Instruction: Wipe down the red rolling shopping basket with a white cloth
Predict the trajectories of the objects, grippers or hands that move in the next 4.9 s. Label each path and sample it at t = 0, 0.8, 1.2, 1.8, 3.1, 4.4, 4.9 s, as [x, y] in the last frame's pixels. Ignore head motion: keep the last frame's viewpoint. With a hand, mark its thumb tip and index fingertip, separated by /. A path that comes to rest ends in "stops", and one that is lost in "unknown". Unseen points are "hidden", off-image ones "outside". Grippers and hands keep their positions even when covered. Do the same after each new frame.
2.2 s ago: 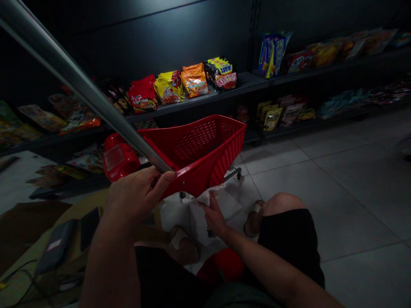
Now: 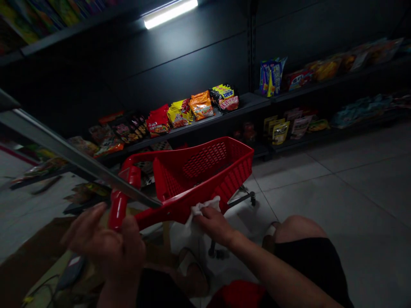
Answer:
white cloth: [204, 208] [210, 201] [215, 194] [227, 185] [230, 189] [243, 187] [226, 209]
right hand: [200, 217]/[195, 214] [212, 204]/[208, 203] [221, 193]/[220, 189] [226, 193]/[224, 189] [227, 190]/[230, 183] [243, 185]/[245, 180] unknown

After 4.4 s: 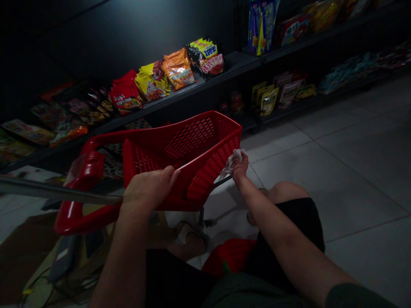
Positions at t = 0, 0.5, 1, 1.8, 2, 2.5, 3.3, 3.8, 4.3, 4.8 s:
white cloth: [232, 162] [216, 185] [198, 209] [219, 181] [227, 168] [216, 170] [218, 161] [230, 161] [225, 158] [232, 153]

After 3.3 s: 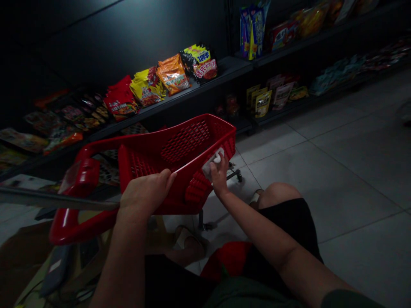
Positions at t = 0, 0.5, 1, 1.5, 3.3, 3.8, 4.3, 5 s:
white cloth: [213, 164] [225, 163] [220, 161] [226, 156] [208, 181] [230, 163] [215, 175] [187, 196]
left hand: [175, 176]/[166, 181] [175, 176]/[166, 181] [175, 175]/[166, 180] [173, 178]/[164, 183] [170, 182]/[161, 186] stops
right hand: [212, 164]/[219, 153] [229, 156]/[228, 151] [215, 161]/[221, 149] [226, 153]/[230, 146] [209, 189]/[206, 184] [229, 166]/[229, 158] unknown

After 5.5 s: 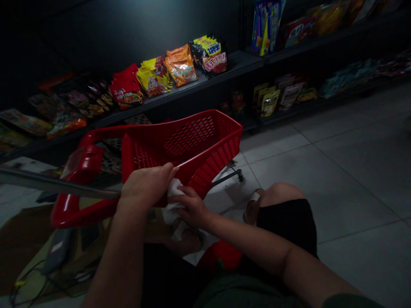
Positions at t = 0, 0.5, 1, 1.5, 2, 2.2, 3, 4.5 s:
red rolling shopping basket: [170, 167] [172, 162] [170, 164] [169, 166] [171, 165] [169, 165] [165, 171] [159, 149]
white cloth: [173, 199] [218, 153] [215, 159] [228, 152] [232, 168] [206, 166] [211, 166] [225, 175]
left hand: [175, 172]/[167, 175] [174, 174]/[166, 177] [167, 181]/[160, 184] [165, 183]/[158, 186] [166, 183]/[160, 186] [164, 185]/[157, 187] [157, 194]/[155, 196] [205, 160]/[204, 162]
right hand: [179, 211]/[173, 202] [217, 157]/[213, 153] [217, 164]/[214, 161] [226, 162]/[227, 153] [230, 168]/[231, 162] [206, 176]/[204, 172] [217, 171]/[208, 165] [231, 175]/[234, 165]

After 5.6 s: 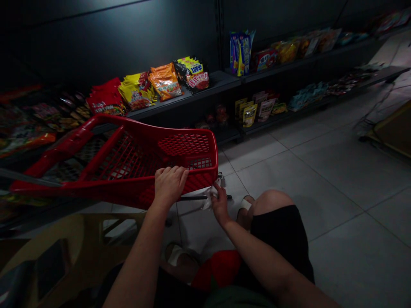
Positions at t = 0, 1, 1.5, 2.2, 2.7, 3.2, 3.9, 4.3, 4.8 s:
red rolling shopping basket: [141, 163] [136, 164] [131, 171] [120, 178] [119, 173] [130, 167] [135, 164] [134, 164] [137, 164]
white cloth: [213, 193] [213, 191] [202, 185] [201, 152] [190, 194] [207, 181] [194, 197] [207, 171] [200, 194]
left hand: [187, 172]/[185, 174] [181, 177]/[179, 179] [177, 188]/[176, 189] [167, 199]/[167, 202] [157, 196]/[156, 202] [176, 190]/[178, 193] [188, 190]/[187, 192] stops
right hand: [213, 195]/[214, 182] [214, 190]/[217, 181] [201, 190]/[198, 184] [201, 149]/[197, 145] [197, 187]/[194, 182] [206, 185]/[206, 178] [191, 203]/[190, 200] [204, 174]/[206, 164] [202, 185]/[204, 179]

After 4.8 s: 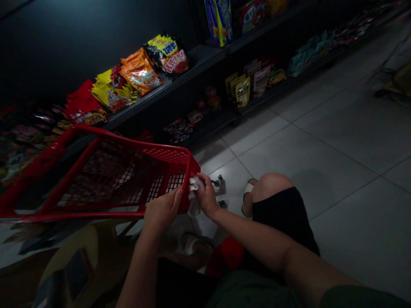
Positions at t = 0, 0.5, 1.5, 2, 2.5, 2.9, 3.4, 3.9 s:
white cloth: [195, 192] [193, 190] [201, 178] [196, 187] [197, 173] [190, 195] [192, 195] [198, 174]
right hand: [195, 183]/[196, 176] [193, 189]/[192, 185] [199, 184]/[197, 170] [194, 189]/[197, 176] [199, 168]/[200, 160] [191, 198]/[191, 188] [195, 205]/[189, 199] [197, 171]/[194, 166]

